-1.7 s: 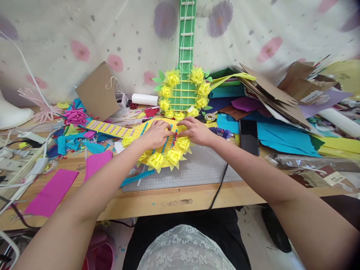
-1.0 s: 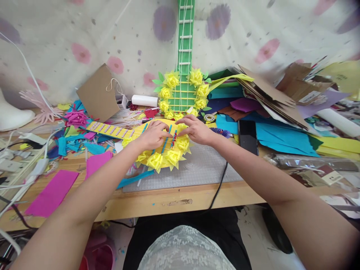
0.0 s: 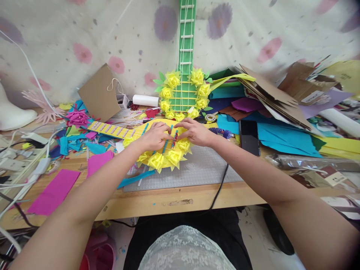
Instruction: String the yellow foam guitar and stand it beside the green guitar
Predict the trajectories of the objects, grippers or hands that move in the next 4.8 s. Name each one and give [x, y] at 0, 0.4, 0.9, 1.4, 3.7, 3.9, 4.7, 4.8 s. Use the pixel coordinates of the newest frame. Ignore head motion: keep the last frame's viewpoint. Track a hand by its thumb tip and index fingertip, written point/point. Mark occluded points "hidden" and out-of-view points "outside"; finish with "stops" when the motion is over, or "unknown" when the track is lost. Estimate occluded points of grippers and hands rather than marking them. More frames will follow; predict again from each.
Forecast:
yellow foam guitar: [143, 136] [143, 135] [143, 135] [143, 135] [137, 132] [131, 117] [137, 94] [143, 91]
left hand: [163, 138]/[174, 142] [163, 138]/[174, 141] [163, 137]/[174, 140] [163, 135]/[175, 136] [114, 126]/[127, 136] [98, 104]/[117, 117] unknown
right hand: [186, 134]/[176, 140] [186, 134]/[176, 140] [186, 131]/[177, 138] [186, 131]/[177, 136] [178, 122]/[177, 122] [176, 124]/[172, 121] stops

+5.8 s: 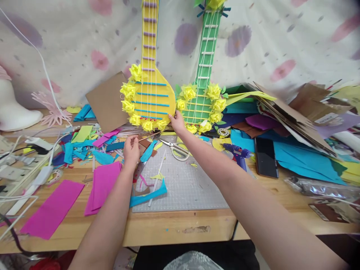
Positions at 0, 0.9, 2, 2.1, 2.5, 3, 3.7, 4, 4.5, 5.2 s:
yellow foam guitar: [150, 83] [146, 94] stops
white-handled scissors: [175, 149] [175, 149] [189, 151] [191, 150] [197, 147] [203, 147] [199, 146] [199, 147] [198, 146] [120, 145]
long blue foam strip: [148, 196] [148, 196] [133, 189] [132, 187] [130, 186] [144, 180] [108, 206] [116, 198] stops
short blue foam strip: [148, 151] [148, 151] [148, 151] [148, 149] [139, 158] [138, 162] [136, 170] [134, 176] stops
small white card: [132, 161] [132, 161] [132, 161] [131, 158] [128, 158] [124, 156] stops
stack of magenta sheets: [103, 187] [103, 187] [103, 187] [101, 186] [94, 189] [110, 234] stops
left hand: [137, 138]/[138, 137] [138, 141]/[139, 140] [143, 172]/[148, 168] [139, 165]/[142, 161] [118, 159]/[121, 158] [150, 156]/[153, 151] [141, 151]/[139, 142] [191, 149]/[190, 152] [179, 153]/[172, 150] [113, 147]/[112, 133]
right hand: [168, 113]/[170, 109] [166, 126]/[167, 120] [195, 155]/[195, 150] [196, 156]/[196, 150] [202, 154]/[202, 149] [204, 154]/[205, 152] [201, 154]/[201, 150] [201, 156]/[196, 152] [200, 154]/[196, 150] [188, 163]/[185, 158]

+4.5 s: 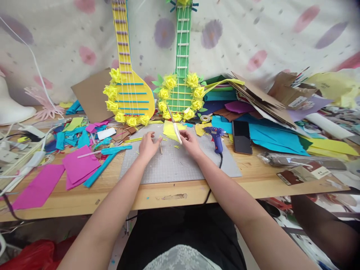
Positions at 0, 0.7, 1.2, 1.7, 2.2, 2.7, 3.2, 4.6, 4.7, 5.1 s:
white-handled scissors: [175, 126] [104, 125] [96, 138] [91, 145] stops
yellow paper square: [170, 130] [170, 130] [170, 130] [173, 132] [175, 133] [174, 131] [176, 131] [168, 144] stops
bunch of yellow paper scraps: [163, 139] [163, 139] [163, 139] [163, 139] [160, 141] [158, 142] [154, 141] [118, 169] stops
left hand: [161, 136]/[156, 135] [99, 131]/[98, 118] [91, 142]/[90, 133] unknown
right hand: [178, 135]/[177, 133] [170, 145]/[168, 142] [160, 133]/[159, 133] [182, 132]/[180, 127] [185, 129]/[183, 125] [180, 136]/[176, 133] [184, 129]/[182, 126] [177, 142]/[178, 139] stops

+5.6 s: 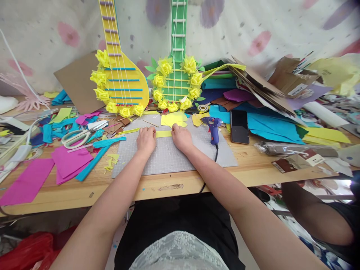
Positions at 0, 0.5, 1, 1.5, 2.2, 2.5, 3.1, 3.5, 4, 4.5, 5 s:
left hand: [155, 133]/[155, 132] [163, 135]/[157, 133] [151, 137]/[156, 131] [158, 136]/[156, 127] [160, 133]/[157, 127] [161, 133]/[155, 127] [162, 131]/[156, 124] [161, 133]/[157, 125] [159, 137]/[161, 136] stops
right hand: [173, 131]/[173, 131] [166, 135]/[172, 131] [177, 135]/[174, 131] [173, 136]/[171, 128] [173, 132]/[168, 121] [170, 133]/[166, 127] [170, 129]/[167, 131] [167, 135]/[163, 136] [167, 137]/[166, 137] [167, 134]/[165, 133] [168, 134]/[167, 134]

